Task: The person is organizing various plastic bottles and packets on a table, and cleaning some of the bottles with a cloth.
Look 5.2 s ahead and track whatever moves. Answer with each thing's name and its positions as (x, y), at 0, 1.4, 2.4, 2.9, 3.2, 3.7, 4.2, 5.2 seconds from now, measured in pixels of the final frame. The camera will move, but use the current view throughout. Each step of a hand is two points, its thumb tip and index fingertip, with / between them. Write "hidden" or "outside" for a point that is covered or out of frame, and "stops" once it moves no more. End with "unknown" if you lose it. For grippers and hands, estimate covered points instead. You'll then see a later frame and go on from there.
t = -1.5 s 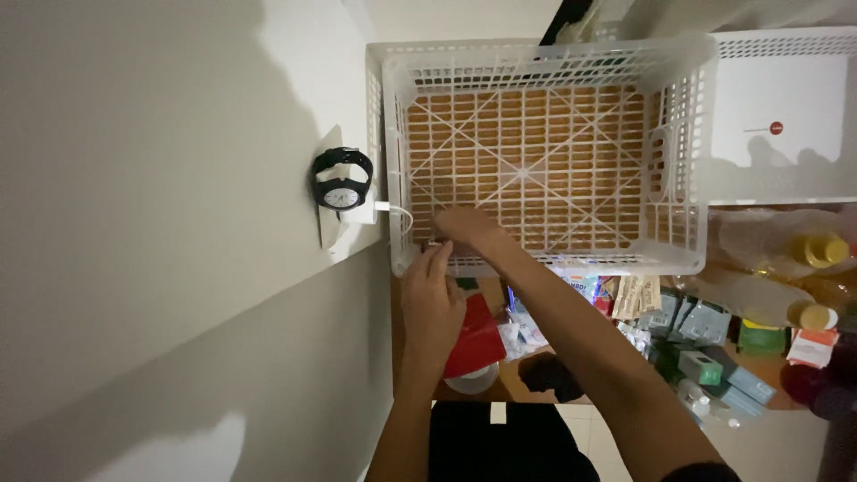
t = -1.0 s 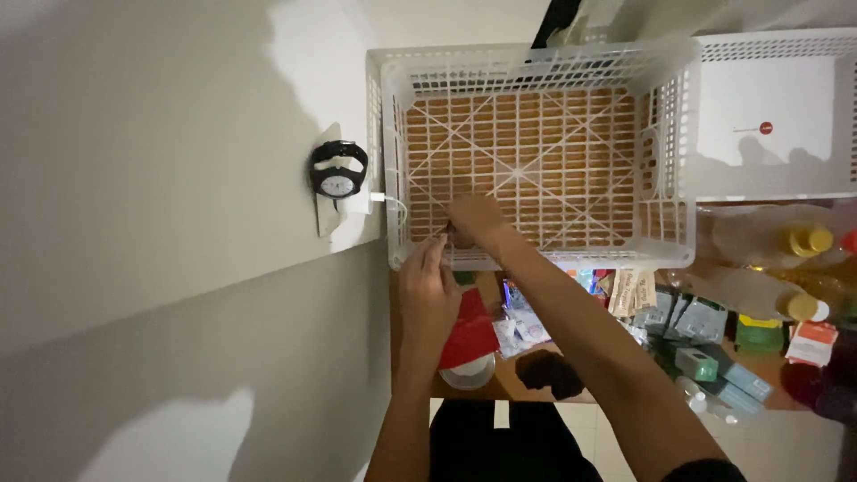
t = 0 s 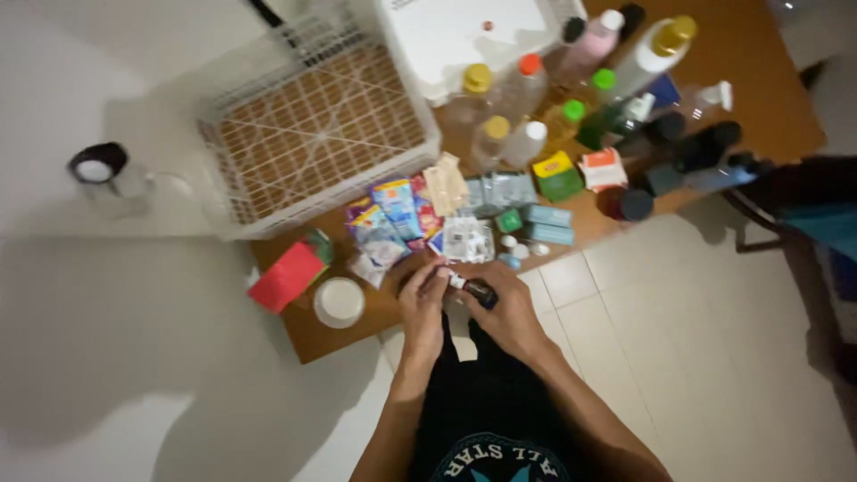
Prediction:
small dark bottle with white cap: (475, 289) (557, 251) (542, 242) stops
large white bottle with gold cap: (644, 62) (644, 62) (644, 62) (644, 62) (644, 62) (644, 62) (659, 23) (358, 354)
left hand: (443, 273)/(444, 260) (514, 314)/(513, 300) (448, 298)/(444, 282) (444, 208)/(439, 187) (528, 113)/(524, 80) (601, 67)/(598, 34) (608, 72)/(602, 43) (372, 379)/(331, 348)
right hand: (461, 295)/(464, 271) (551, 257)/(566, 242) (492, 301)/(497, 288) (489, 209)/(498, 195) (597, 97)/(609, 81) (633, 37)/(653, 10) (673, 9)/outside (325, 384)/(323, 339)

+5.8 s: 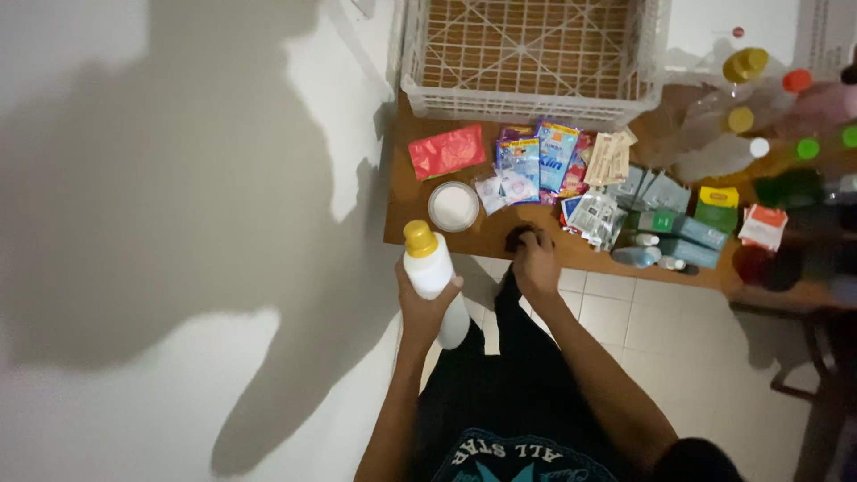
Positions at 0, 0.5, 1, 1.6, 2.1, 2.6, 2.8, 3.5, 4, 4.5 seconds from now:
large white bottle with gold cap: (434, 283) (484, 236) (464, 236) (463, 279) (470, 274) (441, 236) (476, 270) (475, 285) (421, 213) (414, 219)
black cloth: (521, 238) (515, 229) (475, 188) (451, 223) (469, 199) (445, 222) (470, 219) (480, 214) (449, 223) (489, 233)
left hand: (460, 280)/(419, 251) (483, 229)/(487, 206) (435, 209)/(460, 180) (479, 264)/(475, 217) (492, 258)/(473, 206) (404, 200)/(455, 184) (455, 226)/(470, 210) (444, 230)/(477, 228) (413, 201)/(430, 190) (419, 209)/(387, 197)
right hand: (522, 249)/(521, 236) (511, 268)/(520, 263) (474, 214)/(480, 162) (450, 188)/(436, 173) (477, 174)/(481, 147) (453, 256)/(449, 207) (465, 209)/(483, 160) (467, 188)/(486, 137) (444, 271)/(449, 215) (491, 228)/(482, 215)

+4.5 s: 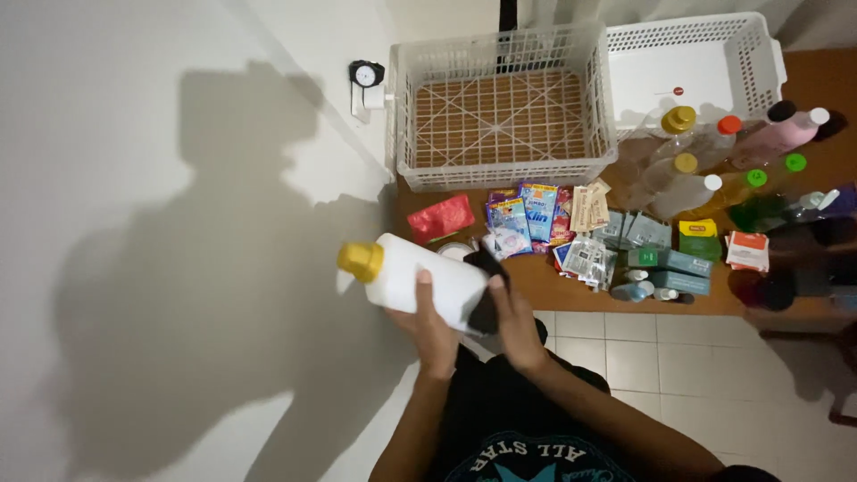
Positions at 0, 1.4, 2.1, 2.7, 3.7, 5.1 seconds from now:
large white bottle with gold cap: (419, 283) (493, 347) (472, 305) (445, 285) (479, 370) (489, 333)
black cloth: (487, 288) (500, 281) (485, 282) (494, 326) (494, 309) (484, 239)
left hand: (422, 274)/(394, 266) (509, 330)/(488, 280) (475, 283)/(465, 261) (473, 294)/(425, 272) (494, 348)/(495, 301) (494, 312)/(480, 272)
right hand: (488, 283)/(480, 272) (479, 240)/(472, 259) (492, 273)/(491, 239) (503, 299)/(481, 295) (480, 287)/(485, 276) (489, 252)/(482, 224)

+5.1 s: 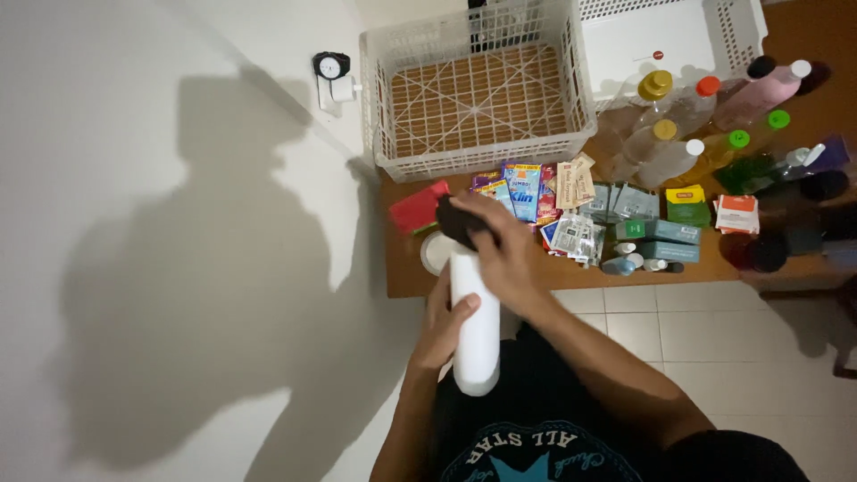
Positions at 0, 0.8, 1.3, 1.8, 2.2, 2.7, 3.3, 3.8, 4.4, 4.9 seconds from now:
large white bottle with gold cap: (474, 315) (400, 271) (480, 325) (475, 322) (459, 291) (410, 268) (484, 336) (450, 317) (434, 294) (435, 277)
black cloth: (461, 221) (474, 291) (488, 247) (468, 266) (481, 278) (479, 304) (479, 233) (454, 283) (516, 279) (525, 245)
left hand: (477, 293)/(462, 254) (418, 277)/(386, 258) (460, 305)/(492, 276) (482, 316)/(460, 263) (452, 287)/(448, 266) (431, 269)/(385, 260) (455, 306)/(502, 297) (435, 297)/(416, 277) (443, 292)/(385, 281) (420, 268)/(387, 258)
right hand: (466, 234)/(457, 206) (491, 304)/(486, 272) (461, 228)/(462, 220) (469, 252)/(461, 223) (476, 258)/(477, 244) (488, 293)/(470, 288) (464, 244)/(458, 231) (459, 303)/(462, 256) (516, 299)/(502, 283) (516, 266)/(535, 238)

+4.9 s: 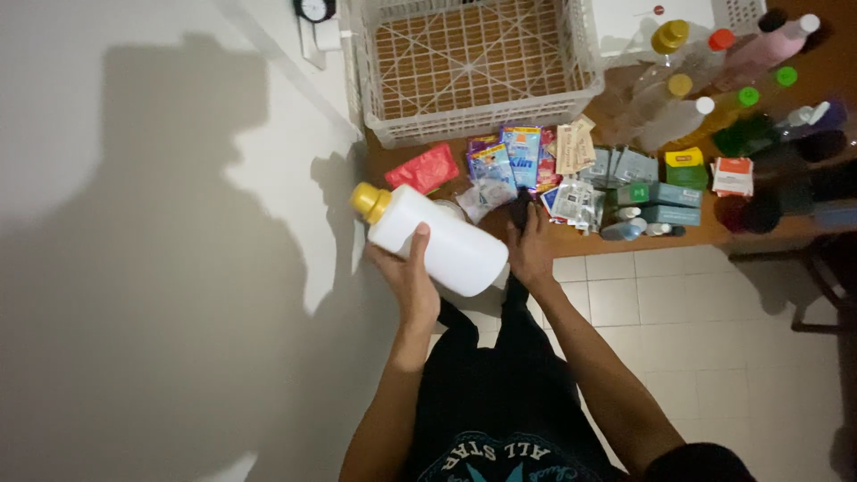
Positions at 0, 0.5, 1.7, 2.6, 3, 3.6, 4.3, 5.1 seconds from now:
large white bottle with gold cap: (434, 241) (433, 185) (397, 33) outside (384, 12) stops
large clear bottle with yellow cap: (651, 64) (651, 64) (651, 64) (651, 64) (651, 64) (651, 64) (685, 41) (474, 232)
left hand: (422, 228)/(384, 221) (427, 174)/(388, 160) (408, 6)/(376, 23) (432, 17)/(386, 22) (479, 70)/(465, 58) (649, 99)/(642, 78) (647, 99)/(637, 75) (503, 265)/(472, 221)
right hand: (511, 231)/(531, 202) (512, 230)/(528, 201) (403, 27)/(406, 15) (389, 30)/outside (482, 75)/(486, 46) (705, 52)/(720, 26) (712, 30)/outside (525, 201)/(532, 149)

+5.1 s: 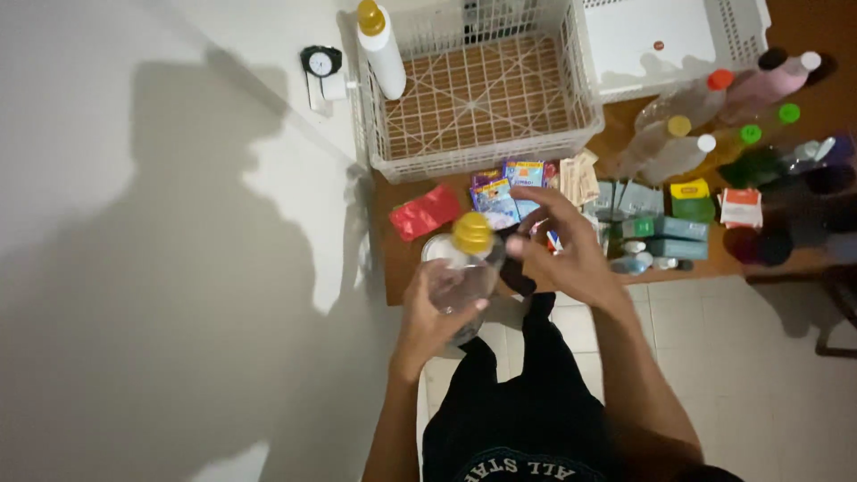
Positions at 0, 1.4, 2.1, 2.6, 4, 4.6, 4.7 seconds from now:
black cloth: (517, 276) (471, 220) (473, 241) (470, 225) (455, 227) (452, 269) (456, 255)
large clear bottle with yellow cap: (463, 274) (472, 290) (467, 303) (467, 299) (472, 315) (472, 357) (471, 353)
left hand: (489, 313)/(458, 267) (462, 284)/(434, 249) (484, 312)/(455, 264) (461, 298)/(431, 259) (441, 294)/(441, 259) (455, 335)/(486, 295) (451, 338)/(488, 294)
right hand: (508, 253)/(515, 200) (481, 249)/(471, 209) (449, 240)/(453, 236) (480, 235)/(472, 218) (457, 244)/(452, 220) (447, 264)/(444, 252) (455, 250)/(446, 252)

